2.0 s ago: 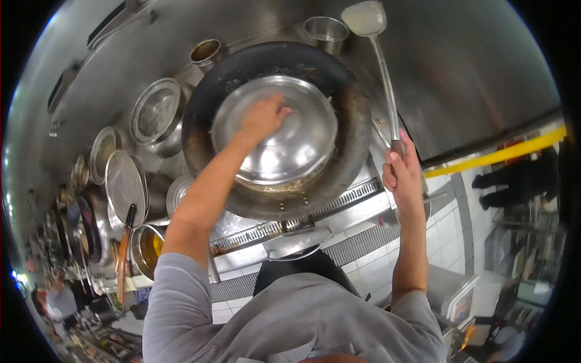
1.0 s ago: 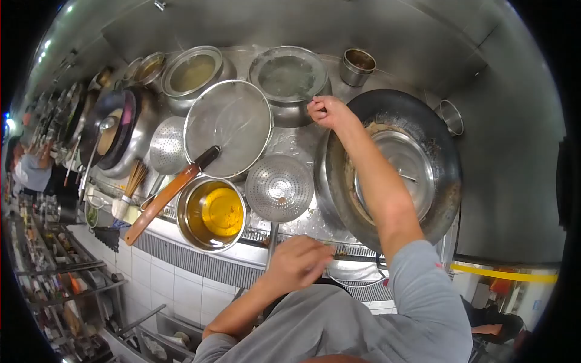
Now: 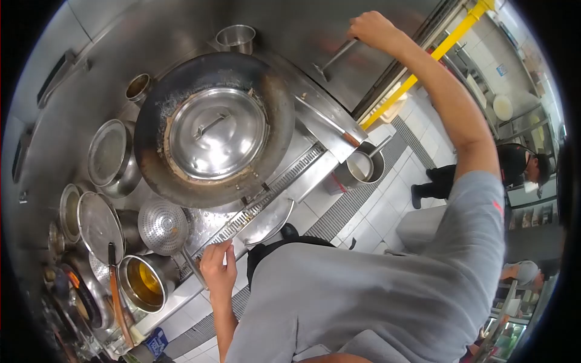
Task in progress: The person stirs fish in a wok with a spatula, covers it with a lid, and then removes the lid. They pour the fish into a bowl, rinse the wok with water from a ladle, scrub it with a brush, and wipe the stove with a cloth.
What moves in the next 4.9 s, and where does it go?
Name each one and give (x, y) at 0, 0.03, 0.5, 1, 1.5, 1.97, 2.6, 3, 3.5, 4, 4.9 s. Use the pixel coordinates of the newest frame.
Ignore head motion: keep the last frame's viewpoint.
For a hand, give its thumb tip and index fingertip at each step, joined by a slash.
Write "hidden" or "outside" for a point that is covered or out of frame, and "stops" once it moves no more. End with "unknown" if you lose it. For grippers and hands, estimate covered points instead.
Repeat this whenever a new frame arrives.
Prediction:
long steel ladle: hidden hidden hidden hidden hidden hidden (91, 329) (91, 329) (91, 329) (88, 327) (71, 255)
left hand: (230, 248)/(229, 244) (232, 247)/(231, 243) (244, 280)/(243, 275) (207, 335)/(201, 331) (187, 350)/(182, 347) (201, 340)/(197, 336) outside outside outside outside outside
right hand: (358, 36)/(356, 36) (360, 37)/(358, 39) (358, 54)/(352, 49) (229, 302)/(218, 300) (313, 196)/(311, 196) (311, 182)/(308, 185) (192, 324)/(189, 323) outside (106, 351)/(97, 347) (101, 350)/(104, 351) (72, 277)/(73, 279)

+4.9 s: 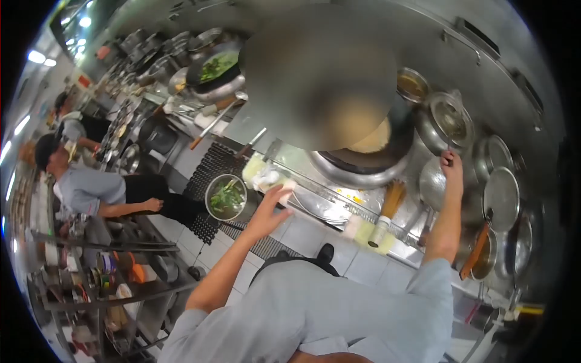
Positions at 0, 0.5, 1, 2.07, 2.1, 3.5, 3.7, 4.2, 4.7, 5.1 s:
black wok with loop handles: (361, 127) (361, 122) (358, 123) (385, 106) (385, 105) (357, 123) (355, 127) (362, 120) stops
long steel ladle: (450, 136) (427, 172) (383, 158) (455, 244) (454, 243) (467, 207) (468, 161) (456, 145) (401, 176) (406, 221)
left hand: (293, 207)/(292, 187) (310, 133)/(320, 140) (307, 98)/(304, 109) (397, 52)/(395, 64) (397, 53)/(395, 65) (314, 96)/(314, 111) (308, 135)/(307, 149) (340, 166)/(339, 157) (345, 169)/(340, 167) (319, 172)/(324, 157)
right hand: (451, 148)/(451, 151) (437, 200)/(429, 196) (387, 194)/(379, 187) (419, 269)/(435, 268) (419, 268)/(436, 267) (442, 234)/(446, 230) (457, 180)/(458, 181) (464, 158)/(465, 162) (418, 207)/(408, 202) (368, 262)/(388, 255)

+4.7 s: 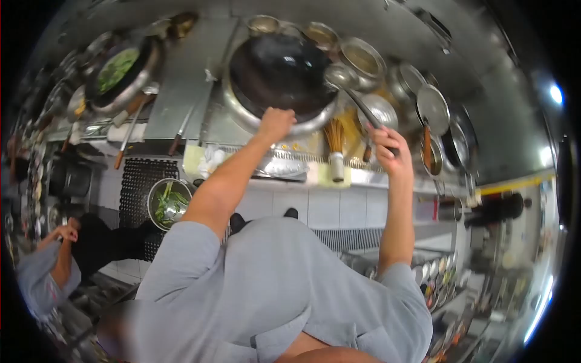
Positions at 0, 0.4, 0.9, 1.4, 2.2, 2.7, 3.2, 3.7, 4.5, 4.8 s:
black wok with loop handles: (281, 75) (281, 79) (281, 79) (281, 79) (281, 79) (281, 79) (281, 79) (281, 79) (281, 80) (285, 97)
long steel ladle: (361, 106) (368, 147) (370, 149) (369, 162) stops
bamboo wok brush: (335, 150) (335, 150) (335, 150) (356, 137) (294, 76) (291, 68) (293, 94) (280, 55) (335, 78) (289, 127)
left hand: (295, 120)/(289, 120) (280, 128)/(280, 111) (208, 191)/(203, 178) (217, 208)/(213, 196) (166, 167)/(162, 157) (165, 126)/(171, 122) (172, 172)/(166, 164) (191, 207)/(181, 197) (285, 123)/(278, 125) (273, 131)/(264, 133)
right hand: (386, 126)/(376, 124) (351, 192)/(363, 180) (356, 181)/(367, 171) (347, 153)/(354, 146) (299, 79)/(305, 71) (296, 83)/(304, 74) (314, 100)/(316, 87) (280, 73)/(289, 57) (346, 110)/(353, 86) (316, 141)/(311, 120)

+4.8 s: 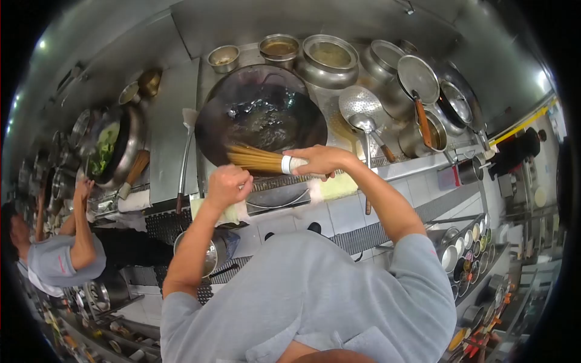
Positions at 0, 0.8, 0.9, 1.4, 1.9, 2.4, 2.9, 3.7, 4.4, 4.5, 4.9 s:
black wok with loop handles: (261, 129) (260, 133) (259, 135) (258, 105) stops
long steel ladle: (368, 156) (368, 156) (368, 156) (372, 133) (378, 63) (351, 64) (404, 97) (360, 164) (311, 202) (344, 191) (372, 90)
bamboo wok brush: (271, 162) (345, 124) (342, 148) (333, 160) stops
left hand: (251, 178)/(244, 183) (258, 156)/(247, 167) (257, 169)/(246, 180) (279, 151)/(273, 148) (264, 273)/(253, 265) (291, 199)/(286, 178) (358, 105)/(351, 88) (299, 185)/(295, 188) (243, 220)/(240, 219) (243, 219)/(243, 220) (242, 246)/(238, 242)
right hand: (296, 174)/(287, 151) (350, 132)/(351, 132) (346, 154)/(349, 151) (368, 157)/(368, 158) (374, 73)/(376, 76) (351, 71)/(351, 73) (422, 115)/(415, 114) (392, 185)/(380, 184) (345, 223)/(333, 222) (367, 216)/(358, 214) (377, 120)/(378, 114)

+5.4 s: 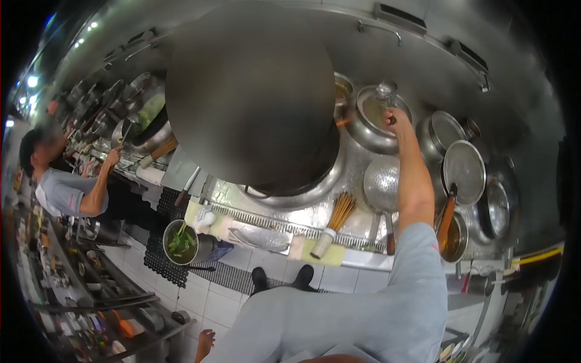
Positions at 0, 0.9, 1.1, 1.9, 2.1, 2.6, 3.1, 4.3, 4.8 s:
long steel ladle: (389, 104) (389, 96) (387, 95) (379, 92) (381, 85) (398, 130) (418, 138) (336, 254) (413, 142)
perforated skimmer with wooden handle: (383, 186) (383, 186) (383, 186) (383, 186) (383, 186) (383, 186) (383, 186) (398, 219) (384, 181)
left hand: (215, 333)/(213, 328) (213, 295)/(213, 291) (222, 311)/(221, 309) (225, 314)/(223, 309) (227, 321)/(226, 316) (225, 317)/(224, 312) (209, 294)/(207, 293) (376, 254)/(380, 258) (358, 217)/(361, 222)
right hand: (389, 108)/(390, 109) (393, 109)/(397, 115) (395, 124)/(392, 125) (389, 94)/(394, 98) (382, 99)/(384, 102) (402, 134)/(403, 137) (405, 149)/(408, 149) (397, 250)/(400, 243) (400, 170)/(404, 163)

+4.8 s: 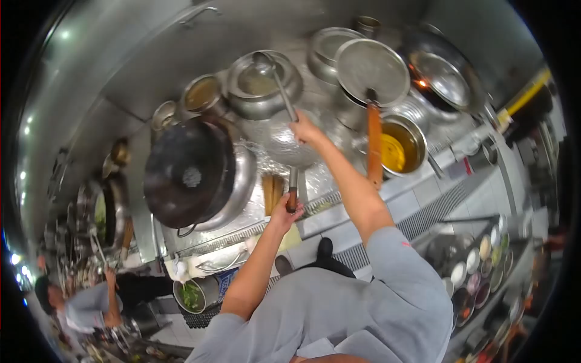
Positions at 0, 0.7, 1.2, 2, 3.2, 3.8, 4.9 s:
long steel ladle: (281, 91) (291, 123) (332, 165) (272, 93) (274, 103) (229, 128) (307, 197)
perforated skimmer with wooden handle: (292, 142) (299, 125) (295, 134) (260, 151) (307, 147) (291, 154) (291, 154)
left hand: (286, 193)/(295, 194) (268, 176)/(266, 170) (293, 178)/(295, 182) (270, 207)/(267, 210) (319, 205)/(313, 193) (195, 245)/(180, 235) (188, 250)/(179, 239)
right hand: (289, 125)/(292, 114) (312, 145)/(309, 146) (353, 224)/(357, 201) (278, 98)/(280, 101) (277, 126)/(280, 123) (240, 125)/(231, 130) (291, 233)/(298, 212)

